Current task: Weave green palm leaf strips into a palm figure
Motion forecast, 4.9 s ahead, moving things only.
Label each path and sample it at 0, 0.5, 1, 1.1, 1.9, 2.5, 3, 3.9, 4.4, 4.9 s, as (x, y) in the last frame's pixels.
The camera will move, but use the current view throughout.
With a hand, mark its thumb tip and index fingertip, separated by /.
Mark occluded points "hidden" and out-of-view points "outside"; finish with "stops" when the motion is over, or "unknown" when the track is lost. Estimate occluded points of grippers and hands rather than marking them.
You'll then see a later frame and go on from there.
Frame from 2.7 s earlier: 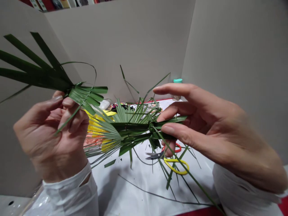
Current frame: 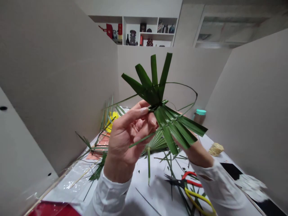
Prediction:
woven palm figure with broad fanned strips: (158, 106) (186, 118) (193, 123) (194, 125) (208, 144) (203, 145) (194, 136) (211, 145) (215, 154) (204, 143)
long thin palm leaf strip: (197, 94) (230, 113) (231, 119) (234, 121) (230, 139) (231, 142) (247, 130) (248, 124) (284, 121) outside
left hand: (148, 108)/(152, 107) (173, 119)/(182, 116) (188, 117)/(186, 121) (192, 117)/(188, 122) (216, 135)/(211, 148) (214, 137)/(215, 143) (204, 125)/(202, 133) (225, 148)/(221, 128) (232, 163)/(231, 149) (219, 146)/(214, 135)
right hand: (163, 112)/(158, 113) (222, 118)/(217, 117) (221, 126)/(219, 128) (223, 128)/(221, 131) (226, 137)/(226, 129) (228, 136)/(226, 127) (243, 129)/(251, 124) (246, 121)/(251, 121) (284, 116)/(283, 118) outside

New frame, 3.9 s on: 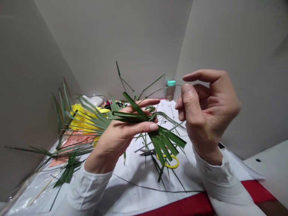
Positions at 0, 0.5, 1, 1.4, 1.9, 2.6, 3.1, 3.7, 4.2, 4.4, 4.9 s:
woven palm figure with broad fanned strips: (151, 122) (160, 128) (144, 121) (129, 121) (137, 126) (137, 134) (130, 127) (126, 124) (129, 126) (130, 125) (145, 134)
long thin palm leaf strip: (184, 88) (215, 75) (247, 70) (193, 95) (191, 106) (187, 119) (178, 121) (178, 123) (164, 115) (171, 94) (171, 104)
left hand: (163, 122)/(162, 99) (173, 133)/(173, 119) (158, 121)/(155, 109) (139, 103)/(149, 115) (144, 106)/(156, 126) (157, 112)/(167, 131) (147, 102)/(157, 114) (141, 101)/(149, 107) (145, 102)/(149, 104) (148, 102)/(149, 99) (166, 117)/(164, 119)
right hand: (183, 83)/(186, 83) (216, 68)/(215, 72) (231, 65)/(234, 60) (186, 92)/(186, 82) (190, 109)/(186, 113) (185, 115)/(178, 112) (179, 121)/(175, 123) (177, 120)/(176, 129) (161, 116)/(160, 119) (167, 96)/(163, 100) (143, 106)/(150, 112)

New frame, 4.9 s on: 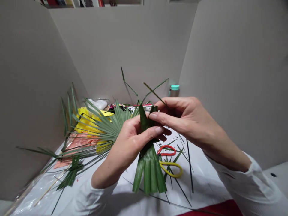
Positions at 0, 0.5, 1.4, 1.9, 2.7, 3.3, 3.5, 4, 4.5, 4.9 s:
woven palm figure with broad fanned strips: (148, 143) (145, 137) (143, 132) (149, 131) (151, 129) (156, 129) (158, 127) (158, 128) (153, 137) (154, 139)
long thin palm leaf strip: (173, 114) (177, 113) (188, 114) (171, 120) (168, 125) (169, 124) (168, 124) (166, 125) (168, 128) (169, 129)
left hand: (168, 126)/(166, 128) (157, 117)/(158, 129) (153, 115)/(151, 117) (155, 114)/(153, 115) (156, 113)/(156, 112) (157, 117)/(160, 113) (159, 117)/(164, 113) (159, 117)/(161, 112) (159, 119)/(158, 120) (160, 121)/(160, 121)
right hand: (146, 115)/(153, 121) (154, 110)/(156, 118) (178, 110)/(162, 121) (171, 121)/(167, 135) (176, 132)/(160, 123) (178, 133)/(168, 138) (178, 133)/(168, 140) (174, 131)/(164, 136) (175, 130)/(169, 140) (175, 129)/(168, 140)

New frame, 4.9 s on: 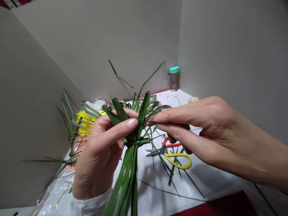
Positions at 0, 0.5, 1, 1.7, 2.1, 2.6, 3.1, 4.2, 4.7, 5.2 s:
woven palm figure with broad fanned strips: (134, 142) (135, 142) (137, 144) (141, 141) (144, 143) (140, 140) (138, 136) (144, 131) stops
long thin palm leaf strip: (155, 124) (156, 123) (154, 125) (152, 126) (151, 123) (153, 120) (153, 120) (158, 118) stops
left hand: (141, 116)/(140, 116) (141, 116)/(141, 116) (142, 118)/(140, 120) (148, 118)/(148, 120) (148, 120)/(149, 115) (145, 116)/(142, 108) (144, 115)/(143, 106) (143, 115)/(143, 104) (144, 113)/(150, 104) (146, 114)/(148, 105)
right hand: (164, 124)/(155, 138) (169, 123)/(166, 140) unknown

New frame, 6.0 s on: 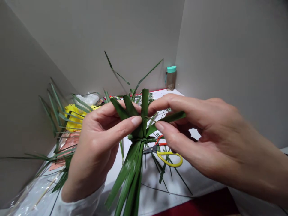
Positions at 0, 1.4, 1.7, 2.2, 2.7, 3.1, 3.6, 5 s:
woven palm figure with broad fanned strips: (139, 139) (142, 140) (141, 138) (139, 134) (140, 132) (139, 134) (136, 143) (141, 147)
long thin palm leaf strip: (154, 121) (153, 121) (153, 121) (153, 122) (154, 121) (152, 120) (154, 126) (156, 129)
left hand: (145, 115)/(147, 106) (154, 127)/(142, 120) (146, 120)/(138, 119) (143, 115)/(139, 108) (140, 117)/(146, 108) (144, 115)/(143, 106) (144, 116)/(144, 111) (147, 123)/(140, 109)
right hand: (162, 123)/(153, 128) (161, 123)/(144, 125) (160, 124)/(145, 125) (160, 124)/(143, 122) (160, 121)/(151, 126) (158, 124)/(156, 130) (154, 127)/(151, 136) (152, 129)/(145, 116)

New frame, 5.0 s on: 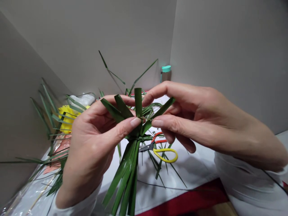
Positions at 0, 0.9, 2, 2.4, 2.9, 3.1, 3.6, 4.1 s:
woven palm figure with broad fanned strips: (136, 138) (135, 149) (133, 143) (136, 144) (136, 140) (135, 139) (137, 138) (136, 135)
long thin palm leaf strip: (151, 121) (152, 126) (154, 125) (143, 121) (148, 118) (150, 119) (150, 117) (151, 117)
left hand: (142, 116)/(135, 102) (144, 123)/(139, 106) (142, 121)/(137, 107) (144, 124)/(138, 111) (138, 114)/(141, 100) (137, 113)/(141, 102) (138, 106)/(145, 101) (139, 101)/(142, 99)
right hand: (147, 120)/(140, 110) (146, 127)/(156, 127) (151, 130)/(144, 99) (139, 129)/(148, 123) (148, 119)/(148, 124) (148, 122)/(139, 118) (155, 119)/(137, 115) (163, 117)/(134, 111)

